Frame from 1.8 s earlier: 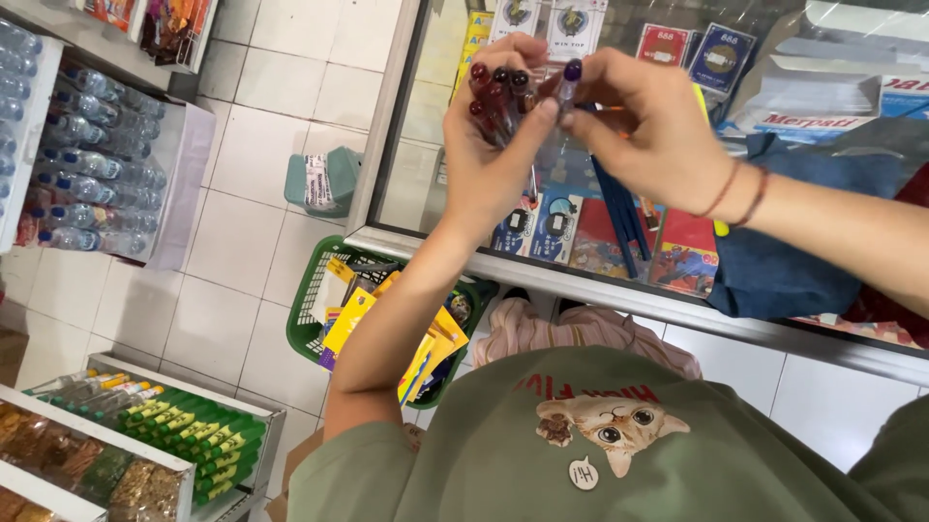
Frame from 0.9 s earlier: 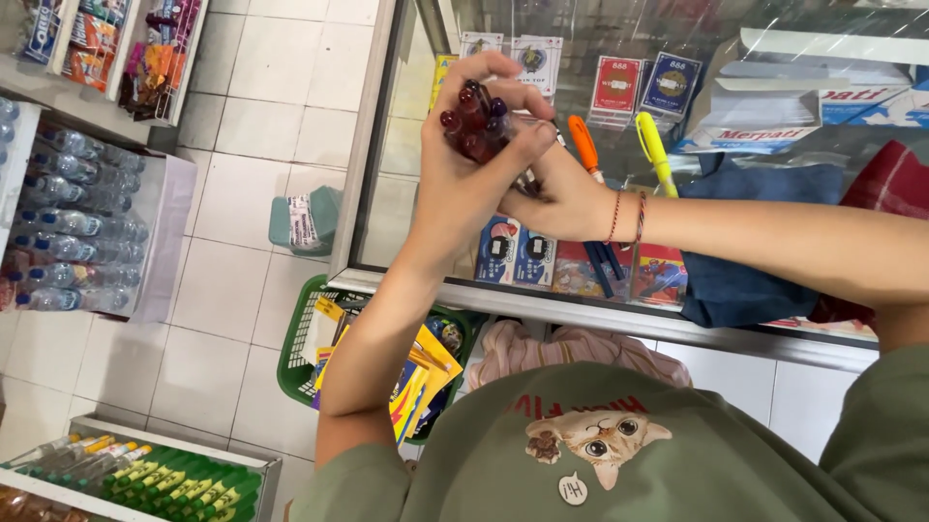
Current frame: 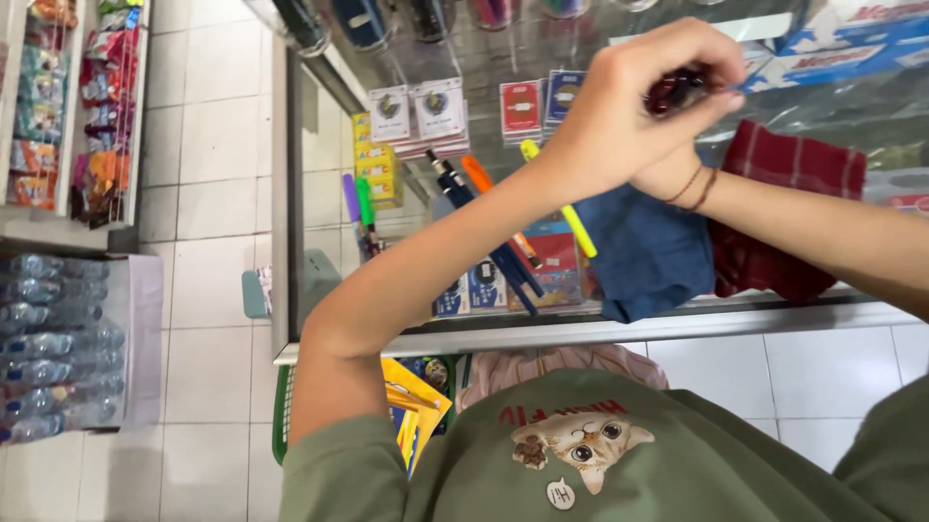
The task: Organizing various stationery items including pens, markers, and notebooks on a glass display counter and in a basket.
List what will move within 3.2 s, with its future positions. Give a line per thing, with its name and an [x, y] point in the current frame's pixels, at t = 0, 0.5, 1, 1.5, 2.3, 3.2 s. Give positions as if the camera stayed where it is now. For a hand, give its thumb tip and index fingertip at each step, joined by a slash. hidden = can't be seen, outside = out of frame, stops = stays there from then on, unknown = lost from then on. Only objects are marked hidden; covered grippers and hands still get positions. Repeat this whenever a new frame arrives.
bunch of dark red and purple pens: [678, 90] [648, 97] [614, 118] [579, 138] [629, 204] outside
left hand: [730, 104]/[731, 76] [703, 36]/[701, 3] [677, 101]/[661, 78] [621, 135]/[590, 106] [669, 207]/[653, 183] outside
right hand: [609, 131]/[600, 98] [580, 138]/[601, 85] [573, 159]/[582, 144] [545, 200]/[541, 176] [584, 257]/[591, 216] [841, 278]/[859, 257]

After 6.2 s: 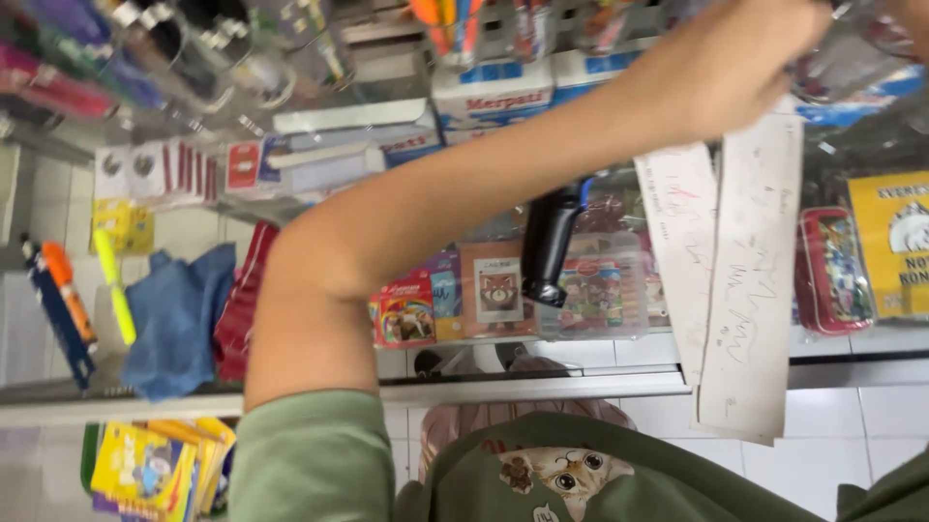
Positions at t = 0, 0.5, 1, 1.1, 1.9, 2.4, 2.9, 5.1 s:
red plaid cloth: [242, 304] [289, 299] [354, 305] [331, 334] [287, 355] [287, 355] [287, 355] hidden
blue cloth: [177, 322] [177, 322] [177, 322] [177, 322] [245, 315] [228, 299] [213, 334] [213, 334]
bunch of dark blue pencils: [58, 312] [58, 312] [58, 312] [58, 312] [68, 308] [86, 286] [7, 313] hidden
left hand: [776, 73]/[808, 30] [322, 313]/[273, 248] [376, 342]/[338, 290] [345, 359]/[304, 299] [127, 310]/[105, 322] [124, 287]/[103, 304] [58, 315]/[10, 303] [46, 326]/[17, 297]

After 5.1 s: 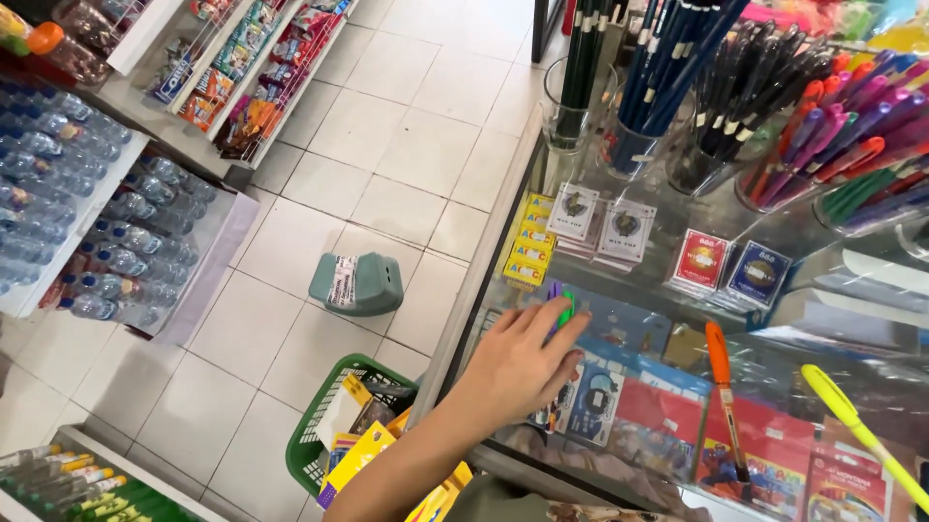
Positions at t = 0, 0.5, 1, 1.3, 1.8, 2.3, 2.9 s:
bunch of dark blue pencils: hidden [668, 62] [669, 88] [665, 93] [656, 96] hidden hidden
yellow highlighter: [862, 432] [862, 432] [862, 432] [862, 432] [862, 432] [862, 432] [835, 403]

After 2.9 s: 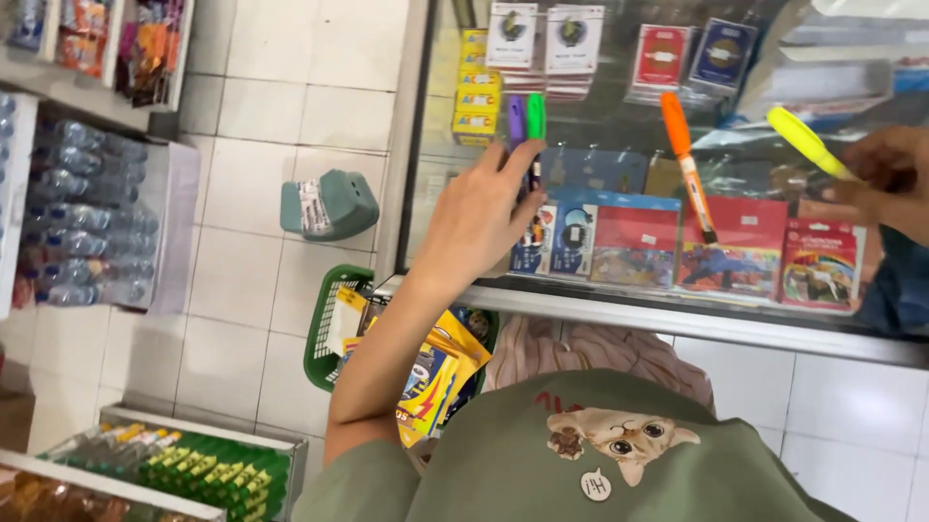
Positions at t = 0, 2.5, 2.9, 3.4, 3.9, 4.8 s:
notebook stack with yellow Let's Race cover: [421, 374] [421, 374] [421, 374] [402, 356] [400, 358] [420, 364]
left hand: [539, 195]/[539, 146] [377, 449]/[361, 437] [367, 413]/[331, 391] [372, 397]/[348, 391] [374, 380]/[368, 376] [390, 368]/[353, 357]
right hand: [834, 194]/[858, 172] [562, 269]/[556, 263] [472, 329]/[490, 291] [453, 346]/[479, 304] [444, 352]/[454, 332] [479, 380]/[490, 371]

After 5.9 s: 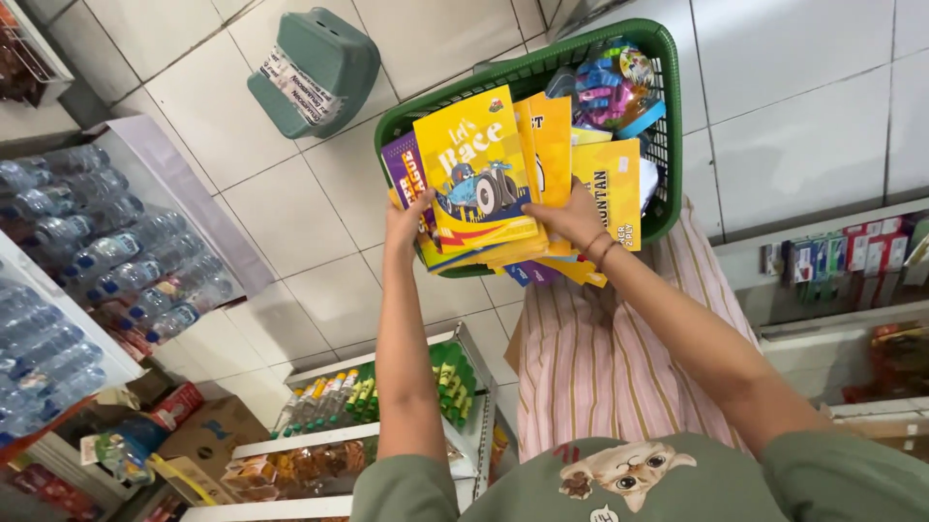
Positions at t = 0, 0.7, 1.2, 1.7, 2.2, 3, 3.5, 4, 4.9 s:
notebook stack with yellow Let's Race cover: [476, 174] [458, 177] [428, 164] [387, 143] stops
notebook stack with yellow Nota Kontan cover: [598, 203] [574, 205] [552, 214] [536, 192] [524, 185] [530, 183] [510, 215] [455, 266] [461, 276]
left hand: [430, 189]/[415, 185] [417, 187]/[381, 186] [419, 232]/[397, 226] [428, 240]/[397, 246] [431, 237]/[423, 238] [467, 233]/[459, 234] [480, 252]/[468, 252] [470, 277]/[471, 271] [491, 296]/[513, 281]
right hand: [526, 207]/[544, 186] [578, 206]/[620, 164] [559, 211]/[602, 165] [551, 181]/[560, 171] [541, 170]/[549, 158] [546, 157]/[544, 146] [551, 216]/[545, 145] [520, 245]/[484, 252] [518, 269]/[474, 261]

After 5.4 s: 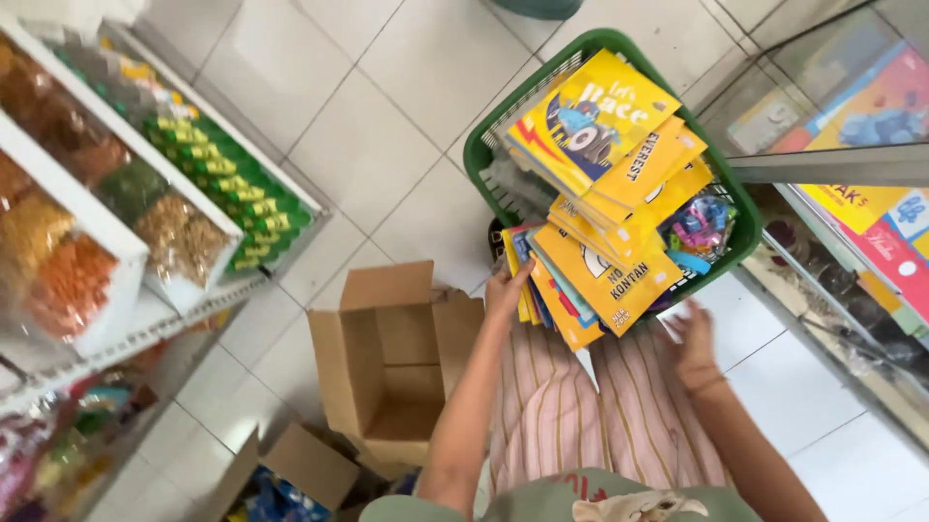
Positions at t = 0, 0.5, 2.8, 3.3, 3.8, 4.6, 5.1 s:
notebook stack with yellow Nota Kontan cover: [598, 276] [612, 284] [606, 333] [653, 358] [683, 321] [656, 210] [639, 203]
left hand: [530, 263]/[525, 261] [563, 265]/[553, 264] [573, 315]/[553, 308] [621, 352]/[595, 343] [655, 320]/[629, 280] [615, 214]/[584, 197] [598, 207]/[578, 184]
right hand: [693, 302]/[698, 302] [621, 304]/[618, 302] unknown

